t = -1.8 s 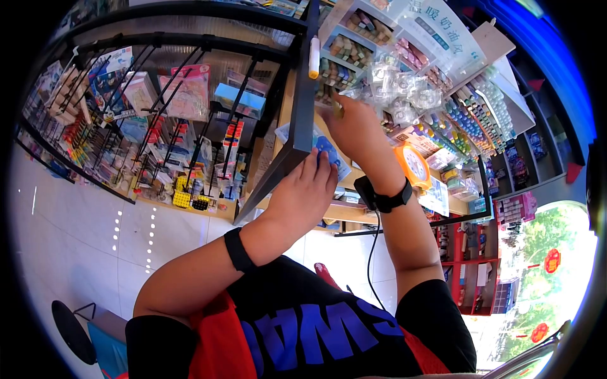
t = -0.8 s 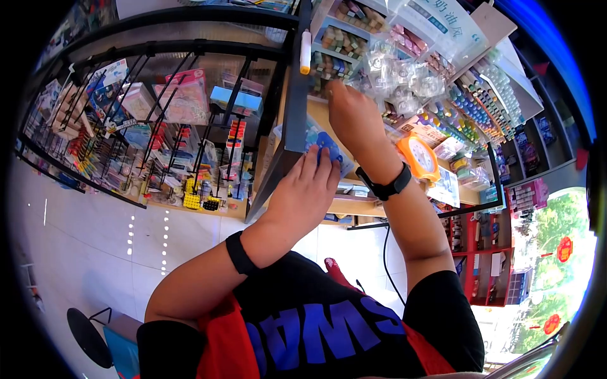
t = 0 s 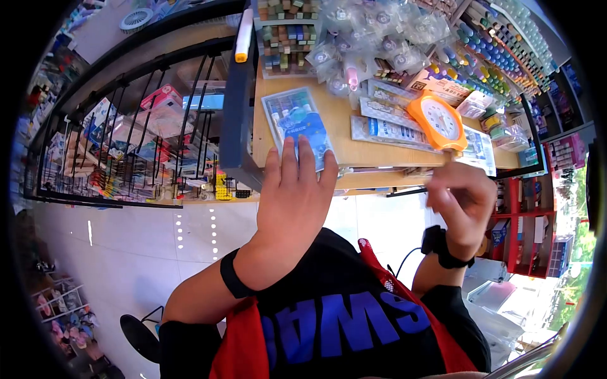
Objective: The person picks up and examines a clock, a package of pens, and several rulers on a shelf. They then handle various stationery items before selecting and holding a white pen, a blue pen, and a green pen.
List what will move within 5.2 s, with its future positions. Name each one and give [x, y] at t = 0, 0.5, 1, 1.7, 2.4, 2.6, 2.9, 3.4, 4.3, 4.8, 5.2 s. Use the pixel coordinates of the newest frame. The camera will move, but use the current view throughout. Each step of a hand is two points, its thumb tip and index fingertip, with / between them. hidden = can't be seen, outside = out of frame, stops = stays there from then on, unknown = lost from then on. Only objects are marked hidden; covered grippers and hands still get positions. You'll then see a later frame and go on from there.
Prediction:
orange clock: [439, 121] [439, 121] [439, 121] [439, 121] [493, 134] [532, 159] [534, 185] [550, 159] [524, 132] stops
blue box of pens: [298, 127] [291, 117] stops
checkered cartoon ruler pack: [387, 113] [387, 113] [387, 113] [387, 113] [423, 128] [427, 133] [426, 132] [434, 130] stops
left hand: [311, 176]/[325, 146] [304, 164]/[315, 138] [352, 155]/[363, 118] [391, 146]/[403, 120] [398, 141]/[404, 118] [399, 146]/[413, 116] [402, 144]/[410, 109] [409, 144]/[411, 108] [410, 139]/[413, 109] [402, 138]/[407, 111] [412, 144]/[417, 106]
right hand: [433, 188]/[430, 184] [538, 292]/[566, 248] [568, 243]/[571, 241] [428, 158]/[470, 126] [490, 153]/[514, 129] [533, 177]/[546, 164] [531, 192]/[544, 188] [548, 164]/[556, 162] [518, 139]/[532, 129] [551, 161]/[561, 155] [464, 172]/[480, 142]

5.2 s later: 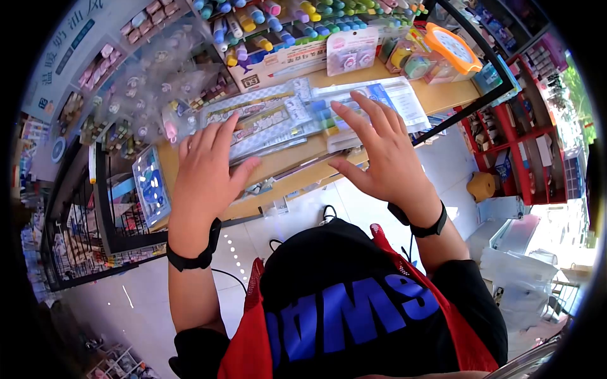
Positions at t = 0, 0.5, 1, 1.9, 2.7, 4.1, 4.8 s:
checkered cartoon ruler pack: [266, 125] [260, 131] [276, 148] [202, 232] [167, 258] [180, 252] [179, 251]
white and purple pen: hidden hidden [259, 119] [259, 119] [249, 120] outside outside
left hand: [251, 159]/[235, 115] [246, 160]/[233, 126] [250, 172]/[244, 128] [208, 297]/[221, 217] [182, 261]/[181, 237] [193, 243]/[188, 226] [191, 240]/[186, 223]
right hand: [337, 158]/[336, 108] [352, 139]/[354, 106] [349, 148]/[357, 92] [260, 248]/[249, 228] [259, 116]/[254, 114] [510, 0]/outside unknown

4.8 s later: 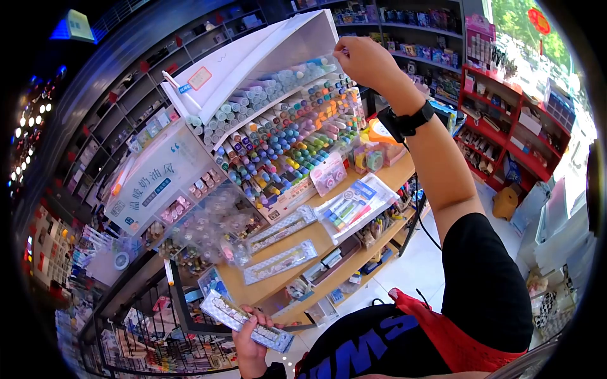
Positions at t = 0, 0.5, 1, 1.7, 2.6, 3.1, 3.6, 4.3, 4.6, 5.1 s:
checkered cartoon ruler pack: [246, 321] [243, 324] [245, 326] [239, 317] [265, 302] [270, 313] [271, 314] [267, 317] [264, 316] [245, 338]
left hand: [253, 316]/[249, 307] [249, 318]/[244, 309] [250, 321]/[246, 312] [249, 315]/[246, 302] [231, 324]/[246, 309] [239, 325]/[243, 311] [241, 326]/[242, 307] [239, 332]/[239, 310] [238, 337]/[237, 313] [247, 343]/[244, 318]
right hand: [337, 48]/[342, 47] [333, 65]/[332, 59] [333, 71]/[330, 65] [351, 88]/[357, 96] [251, 284]/[251, 282] [258, 289]/[253, 282] [269, 297]/[268, 290] [260, 304]/[264, 285] [255, 302]/[260, 285] [245, 334]/[242, 303]

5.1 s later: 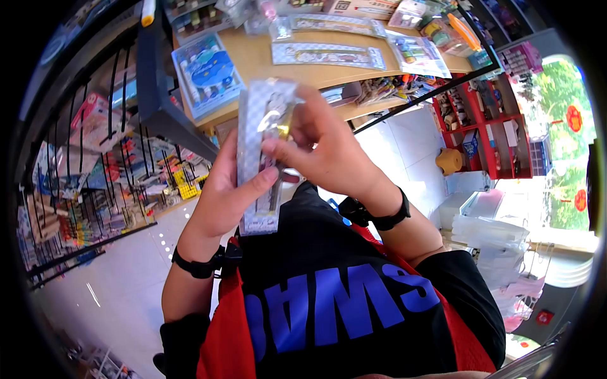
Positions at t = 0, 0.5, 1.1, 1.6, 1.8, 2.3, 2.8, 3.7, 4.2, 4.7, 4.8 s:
checkered cartoon ruler pack: [264, 154] [256, 149] [263, 118] hidden hidden hidden hidden hidden hidden hidden hidden
checkered cartoon ruler pack: [327, 55] [327, 55] [338, 75] [257, 99] [234, 93] [225, 104] [230, 103] hidden hidden hidden hidden
checkered cartoon ruler pack: [337, 26] [337, 26] [337, 26] [337, 26] [337, 26] [335, 27] [355, 33] outside [292, 3] [310, 3] [313, 5]
left hand: [272, 165]/[264, 116] [272, 156]/[271, 126] [285, 127]/[281, 102] [286, 89]/[266, 44] [294, 62]/[263, 41] [275, 76]/[262, 48] [291, 75]/[264, 57] [343, 4]/outside [341, 15]/outside [359, 2]/outside [349, 4]/outside
right hand: [268, 146]/[280, 85] [376, 66]/[391, 28] [391, 88]/[383, 52] [362, 119]/[348, 58] [351, 123]/[337, 62] [366, 33]/[362, 12] [393, 48]/[392, 25] [342, 42]/outside [324, 32]/outside [344, 33]/outside [347, 32]/outside

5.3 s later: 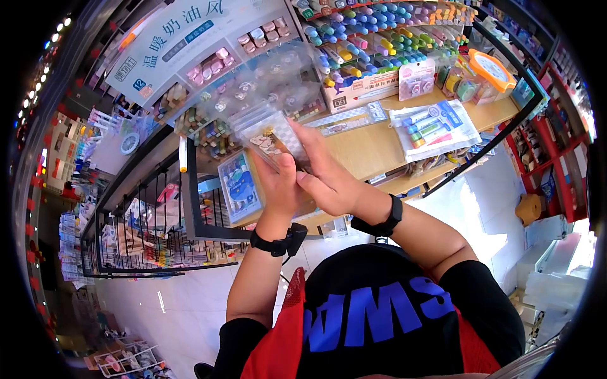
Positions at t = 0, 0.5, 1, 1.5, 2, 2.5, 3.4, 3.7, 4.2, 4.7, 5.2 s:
checkered cartoon ruler pack: [343, 121] [343, 121] [332, 130] [344, 137] [240, 164] [203, 166] [202, 172] [206, 173] [181, 227] [225, 208] [280, 160]
left hand: [281, 155]/[268, 122] [287, 155]/[270, 129] [282, 154]/[271, 129] [278, 153]/[269, 131] [268, 149]/[258, 128] [284, 155]/[255, 131] [275, 159]/[257, 126] [285, 153]/[268, 127] [308, 161]/[290, 132] [330, 162]/[317, 154] [303, 181]/[290, 163]
right hand: [302, 174]/[291, 118] [360, 130]/[356, 113] [354, 139]/[358, 118] [393, 150]/[394, 119] [317, 168]/[313, 159] [291, 168]/[296, 134] [295, 164]/[285, 119] [293, 160]/[282, 119] [309, 199]/[309, 133] [325, 184]/[326, 142] [354, 154]/[371, 118]

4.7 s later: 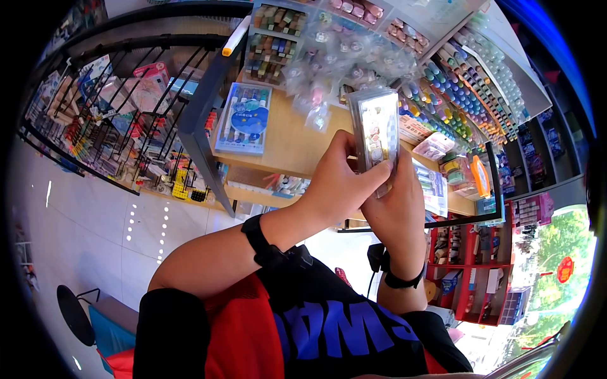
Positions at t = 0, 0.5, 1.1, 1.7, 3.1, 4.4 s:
checkered cartoon ruler pack: [377, 137] [411, 138] [415, 152] [407, 154] [374, 149] [367, 152]
small clear plastic packet: [318, 117] [318, 117] [332, 108] [333, 110] [333, 109] hidden
left hand: [387, 161]/[368, 147] [323, 158]/[319, 134] [325, 107]/[315, 105] [323, 102]/[308, 101] [319, 142]/[318, 108] [340, 155]/[354, 130]
right hand: [364, 176]/[389, 144] [396, 168]/[420, 152] [403, 180]/[422, 160] [401, 186]/[419, 162] [396, 177]/[400, 142] [380, 171]/[378, 140]

